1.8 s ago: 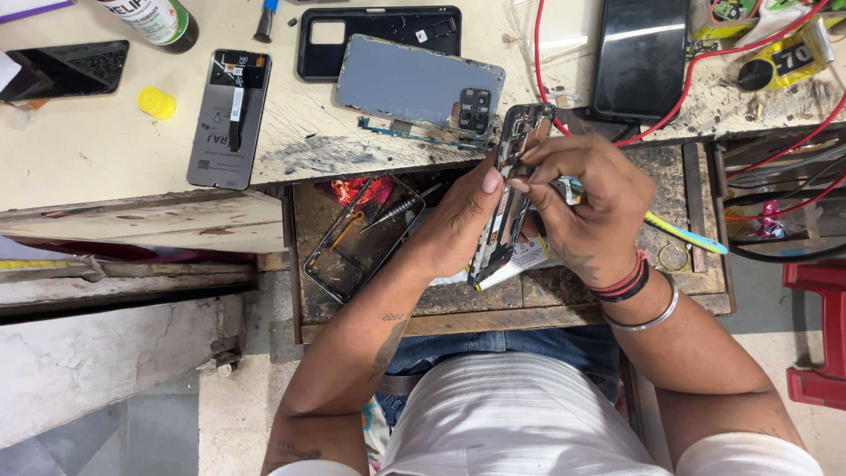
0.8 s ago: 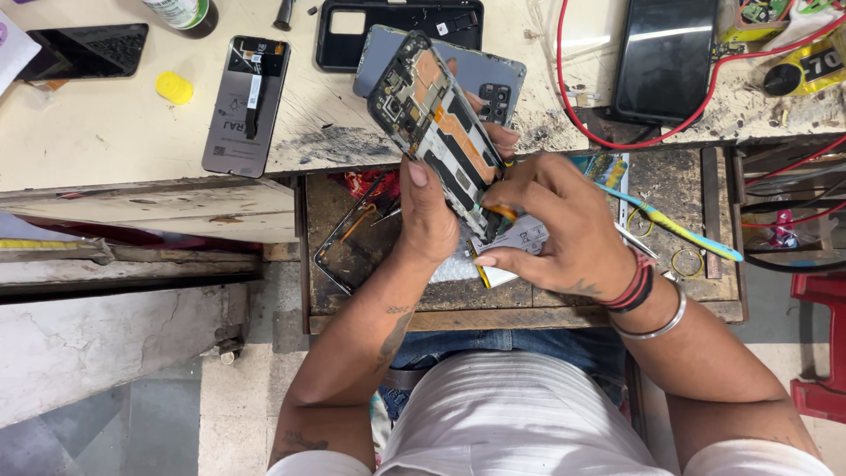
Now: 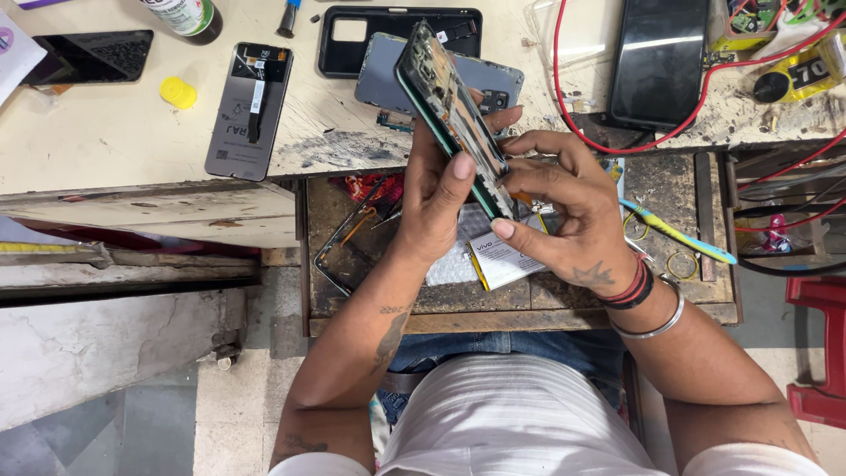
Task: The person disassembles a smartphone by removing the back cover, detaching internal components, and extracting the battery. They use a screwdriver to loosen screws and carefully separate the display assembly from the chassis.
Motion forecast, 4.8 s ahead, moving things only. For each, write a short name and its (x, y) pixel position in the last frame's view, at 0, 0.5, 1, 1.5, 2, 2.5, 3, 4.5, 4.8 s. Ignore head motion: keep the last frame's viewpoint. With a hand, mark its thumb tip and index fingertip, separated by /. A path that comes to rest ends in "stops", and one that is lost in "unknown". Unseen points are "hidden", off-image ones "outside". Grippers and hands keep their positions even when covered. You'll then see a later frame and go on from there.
grey smartphone chassis: (461, 119) (469, 115) (484, 102) (513, 73) (534, 71) (544, 71) (651, 32) (496, 132) (489, 142)
green-backed HIKO display panel: (447, 138) (449, 134) (438, 116) (437, 107) (443, 108) (453, 108) (439, 109) (467, 255) (467, 255)
left hand: (465, 160)/(461, 95) (464, 152)/(464, 93) (425, 140)/(470, 92) (443, 126)/(460, 114) (443, 126)/(459, 102) (459, 132)/(472, 119) (447, 116)/(452, 97) (440, 141)/(449, 139) (425, 128)/(442, 124)
right hand: (494, 231)/(500, 188) (505, 220)/(525, 156) (526, 202)/(527, 151) (576, 172)/(559, 120) (608, 139)/(568, 101) (577, 143)/(575, 121) (652, 111)/(653, 74) (557, 173)/(537, 141) (547, 180)/(530, 149)

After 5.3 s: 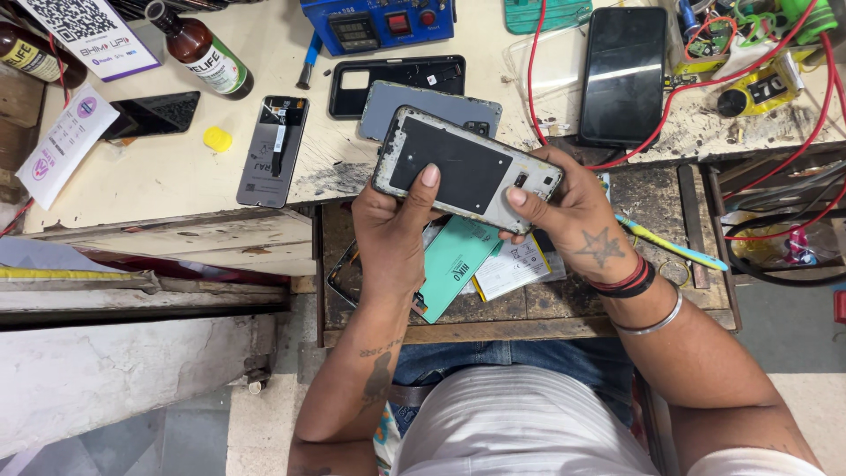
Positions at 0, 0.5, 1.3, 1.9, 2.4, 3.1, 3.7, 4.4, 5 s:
grey smartphone chassis: (467, 169) (467, 173) (445, 173) (443, 178) (444, 178) (452, 197) (480, 198) (483, 208) (482, 207)
left hand: (430, 170)/(439, 163) (430, 178)/(439, 172) (399, 182)/(412, 175) (400, 188)/(413, 178) (401, 191)/(414, 181) (416, 192)/(382, 138) (467, 208)/(443, 199) (466, 217)/(439, 216) (467, 217)/(439, 215)
right hand: (511, 192)/(513, 169) (494, 219)/(514, 163) (509, 214)/(495, 168) (513, 225)/(492, 173) (510, 216)/(492, 172) (549, 201)/(517, 165) (494, 202)/(541, 172) (495, 206)/(545, 179) (495, 205)/(545, 180)

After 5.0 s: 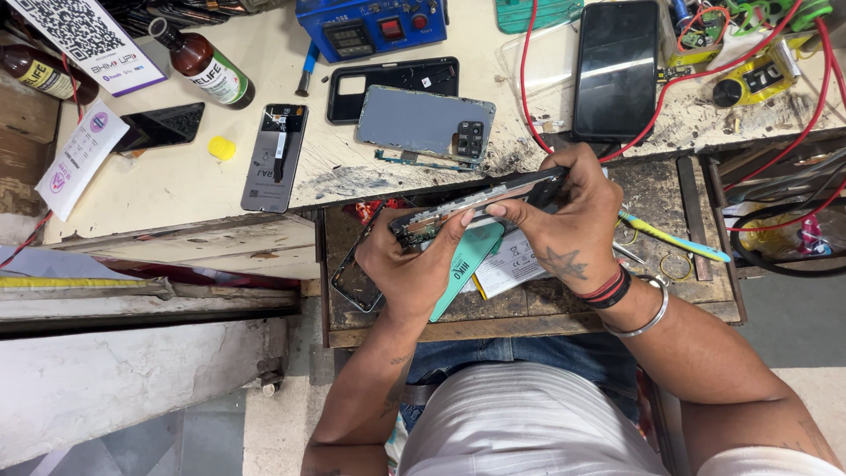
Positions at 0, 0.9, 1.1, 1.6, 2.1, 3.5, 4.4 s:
grey smartphone chassis: (478, 206) (507, 195) (507, 195) (511, 198) (509, 200) (469, 141) (460, 164)
left hand: (463, 217)/(436, 216) (490, 210)/(472, 184) (492, 205)/(472, 163) (487, 199)/(482, 189) (484, 197)/(480, 194) (434, 148)/(427, 153) (432, 166)/(428, 161)
right hand: (492, 204)/(540, 177) (496, 204)/(494, 186) (495, 203)/(494, 180) (504, 199)/(510, 195) (505, 197)/(509, 193) (455, 143)/(467, 137) (454, 162)/(463, 153)

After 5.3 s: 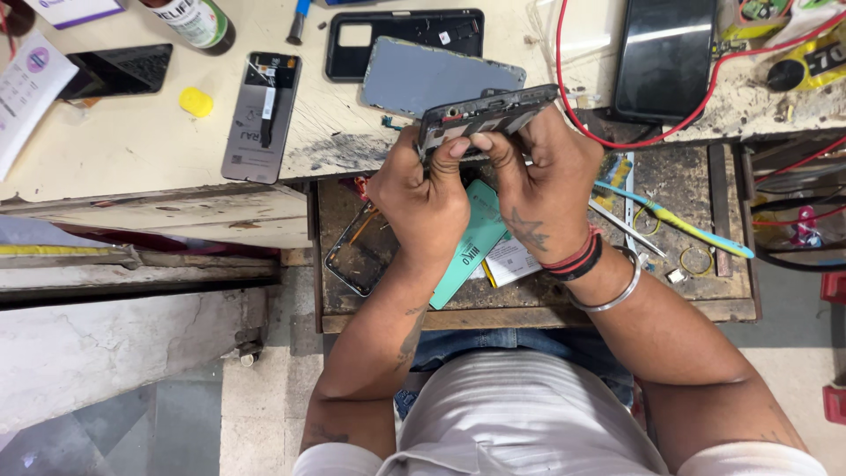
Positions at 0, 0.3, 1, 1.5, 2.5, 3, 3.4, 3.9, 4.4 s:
grey smartphone chassis: (486, 116) (481, 101) (470, 126) (466, 139) (455, 149) (455, 127) (448, 123) (433, 146) (428, 152)
left hand: (460, 132)/(449, 125) (465, 117)/(448, 103) (466, 140)/(461, 114) (462, 144)/(452, 138) (452, 149)/(443, 143) (454, 143)/(445, 125) (445, 140)/(437, 94) (476, 151)/(472, 120) (472, 153)/(468, 121)
right hand: (477, 126)/(492, 115) (487, 125)/(497, 97) (482, 132)/(495, 128) (476, 140)/(496, 140) (468, 145)/(484, 136) (472, 138)/(482, 114) (470, 148)/(476, 123) (462, 161)/(466, 127) (456, 156)/(464, 128)

